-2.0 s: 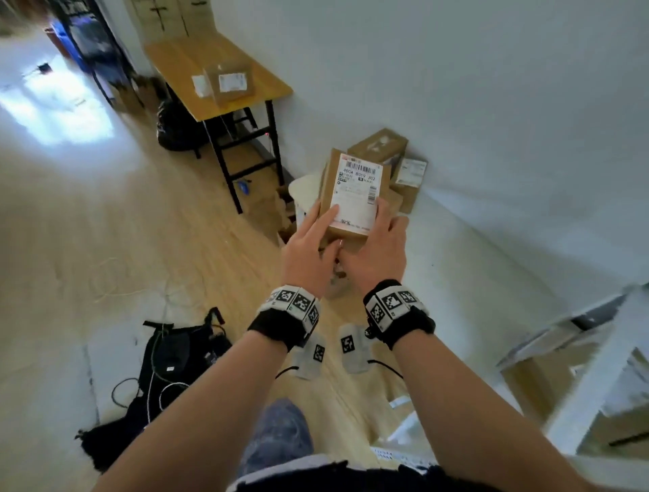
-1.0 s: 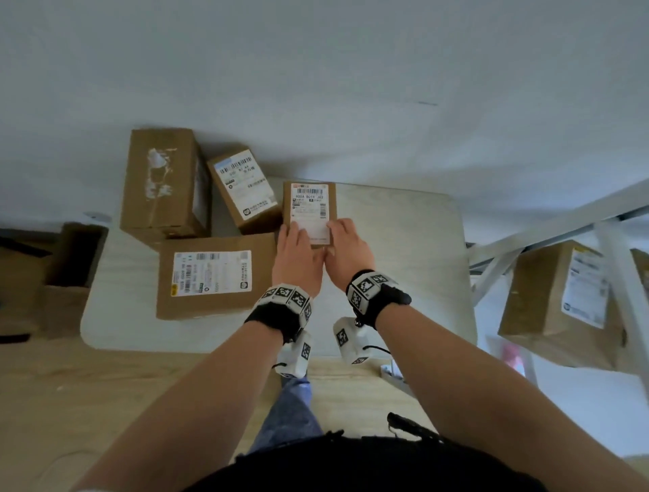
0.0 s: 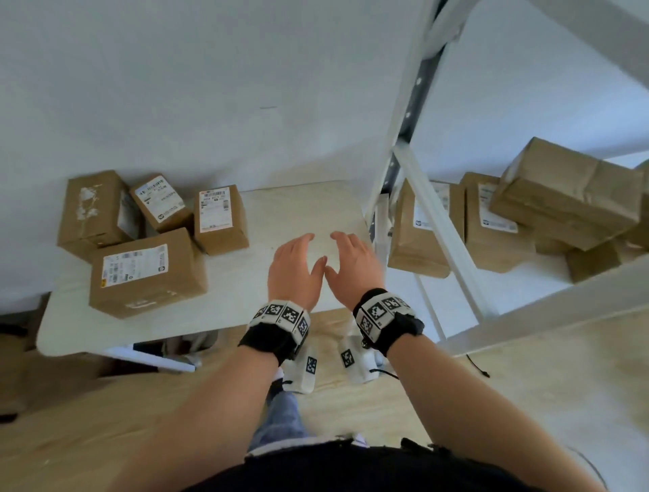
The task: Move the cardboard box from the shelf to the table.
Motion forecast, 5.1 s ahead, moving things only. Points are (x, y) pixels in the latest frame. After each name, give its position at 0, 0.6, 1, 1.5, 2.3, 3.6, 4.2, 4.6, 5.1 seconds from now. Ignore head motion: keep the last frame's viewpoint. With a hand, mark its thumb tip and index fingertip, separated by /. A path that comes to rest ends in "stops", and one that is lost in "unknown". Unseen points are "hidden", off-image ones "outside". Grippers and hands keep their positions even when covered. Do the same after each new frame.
left hand: (322, 256)/(310, 235) (388, 341)/(386, 312) (483, 444)/(495, 414) outside outside outside outside outside outside
right hand: (327, 264)/(333, 235) (405, 360)/(412, 329) (515, 433)/(530, 408) outside outside outside outside outside outside

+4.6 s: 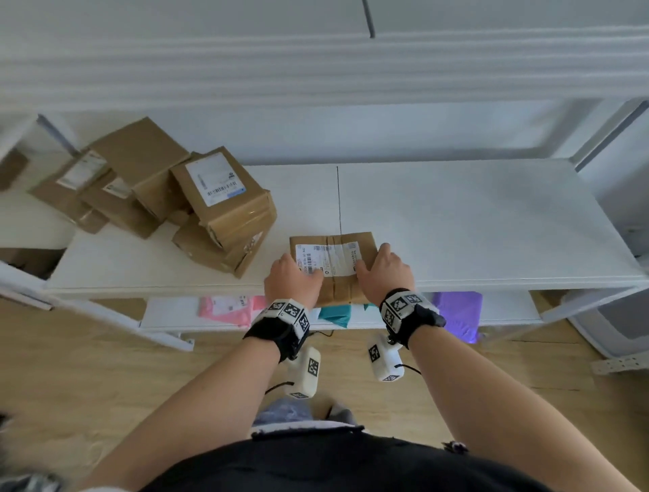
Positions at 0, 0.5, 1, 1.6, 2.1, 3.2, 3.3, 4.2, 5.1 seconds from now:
flat cardboard box with yellow-marked label: (333, 266) (229, 307) (55, 332) outside outside outside outside (5, 133) (5, 133)
left hand: (314, 268)/(301, 267) (188, 318)/(180, 314) outside outside outside outside outside outside outside
right hand: (362, 259)/(377, 262) (244, 301)/(264, 296) (45, 326)/(74, 310) outside outside outside outside outside outside

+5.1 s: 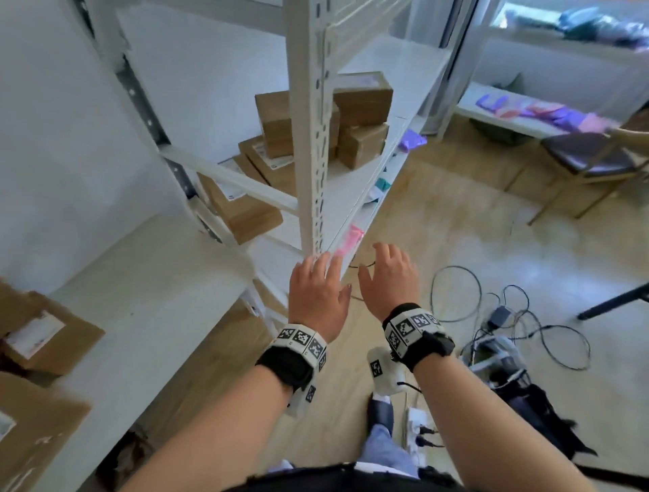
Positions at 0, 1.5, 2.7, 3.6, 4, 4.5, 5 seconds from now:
cardboard box with blue-marked label: (360, 98) (370, 83) (420, 132) (363, 295) (226, 312) (132, 258) (89, 269)
left hand: (348, 288)/(337, 260) (357, 71)/(339, 72) (406, 127)/(387, 134) (346, 279)/(325, 285) (192, 308)/(172, 297) (95, 266)/(71, 262) (99, 260)/(75, 255)
right hand: (361, 265)/(374, 249) (381, 79)/(386, 83) (445, 116)/(446, 116) (387, 263)/(395, 259) (244, 289)/(259, 276) (138, 244)/(147, 222) (116, 253)/(109, 240)

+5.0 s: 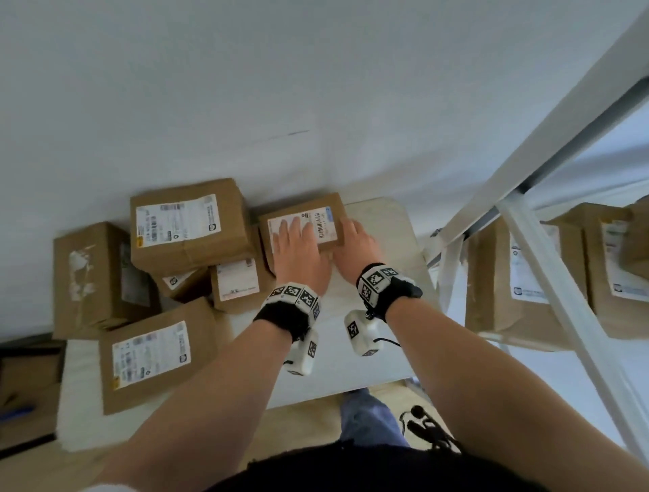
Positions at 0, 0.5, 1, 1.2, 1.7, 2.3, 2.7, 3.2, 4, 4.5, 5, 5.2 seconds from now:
taped cardboard box with white label: outside outside outside outside outside outside outside outside outside outside outside (375, 406)
left hand: (322, 249)/(307, 225) (331, 256)/(317, 233) (353, 389)/(343, 352) (408, 482)/(402, 432) outside outside outside outside outside outside outside/(367, 484) (351, 427)/(323, 420)
right hand: (339, 248)/(341, 224) (356, 246)/(369, 220) (398, 401)/(425, 371) outside/(482, 468) outside outside outside outside outside outside outside (405, 434)/(415, 421)

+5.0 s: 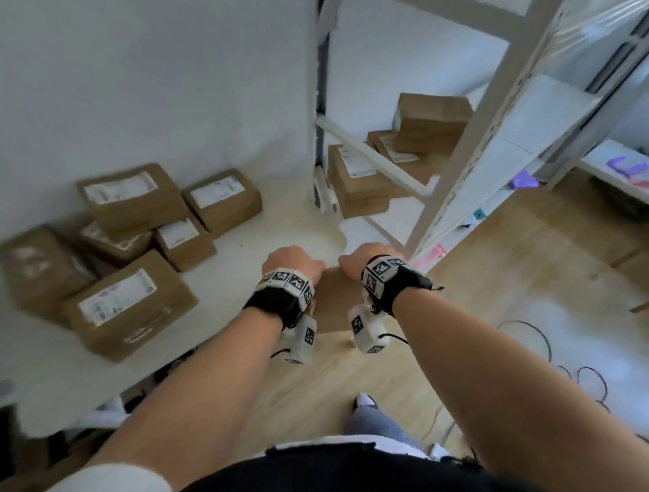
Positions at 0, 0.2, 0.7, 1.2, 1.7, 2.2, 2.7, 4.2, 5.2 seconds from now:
taped cardboard box with white label: (335, 294) (298, 251) (262, 222) (252, 220) (254, 229) stops
large taped brown cardboard box: (432, 123) (432, 123) (432, 123) (432, 123) (432, 123) (432, 123) (432, 123) (462, 121) (480, 227)
left hand: (319, 260)/(300, 266) (275, 224)/(262, 241) (246, 227)/(239, 221) (246, 239)/(230, 225) (322, 259)/(310, 241) (473, 255)/(468, 232) (547, 176)/(532, 158) (485, 135)/(463, 115) (526, 251)/(472, 229)
right hand: (347, 257)/(360, 268) (306, 220)/(315, 227) (258, 230)/(265, 222) (264, 228)/(269, 221) (333, 253)/(341, 245) (484, 225)/(492, 225) (572, 161)/(577, 159) (501, 129)/(495, 98) (536, 226)/(492, 194)

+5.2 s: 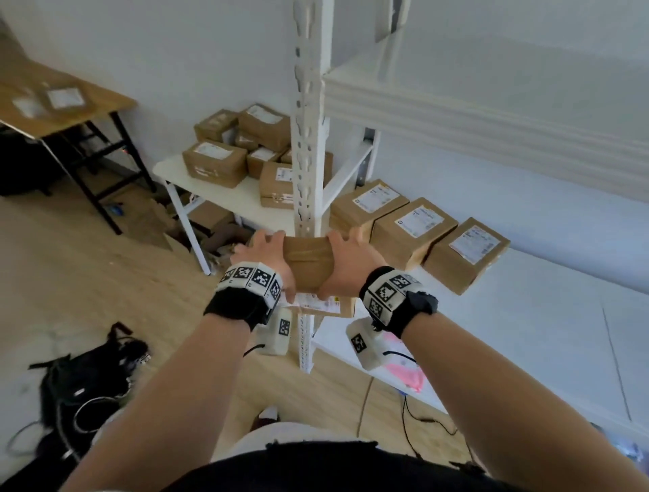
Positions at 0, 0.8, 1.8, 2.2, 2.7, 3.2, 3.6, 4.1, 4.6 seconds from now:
large taped brown cardboard box: (312, 269) (199, 192) (292, 126) (299, 127) (289, 137) (289, 137) (289, 137) (289, 137) hidden
left hand: (289, 300)/(279, 237) (178, 201)/(169, 163) (280, 134)/(276, 123) (287, 133)/(284, 124) (264, 142)/(264, 132) (253, 183)/(262, 175) (291, 251)/(296, 247) (403, 291)/(406, 274) (457, 253)/(454, 237)
right hand: (319, 299)/(330, 244) (196, 207)/(226, 175) (293, 132)/(299, 150) (300, 133)/(309, 153) (280, 137)/(294, 137) (256, 187)/(267, 173) (300, 253)/(301, 247) (432, 308)/(447, 297) (473, 273)/(491, 270)

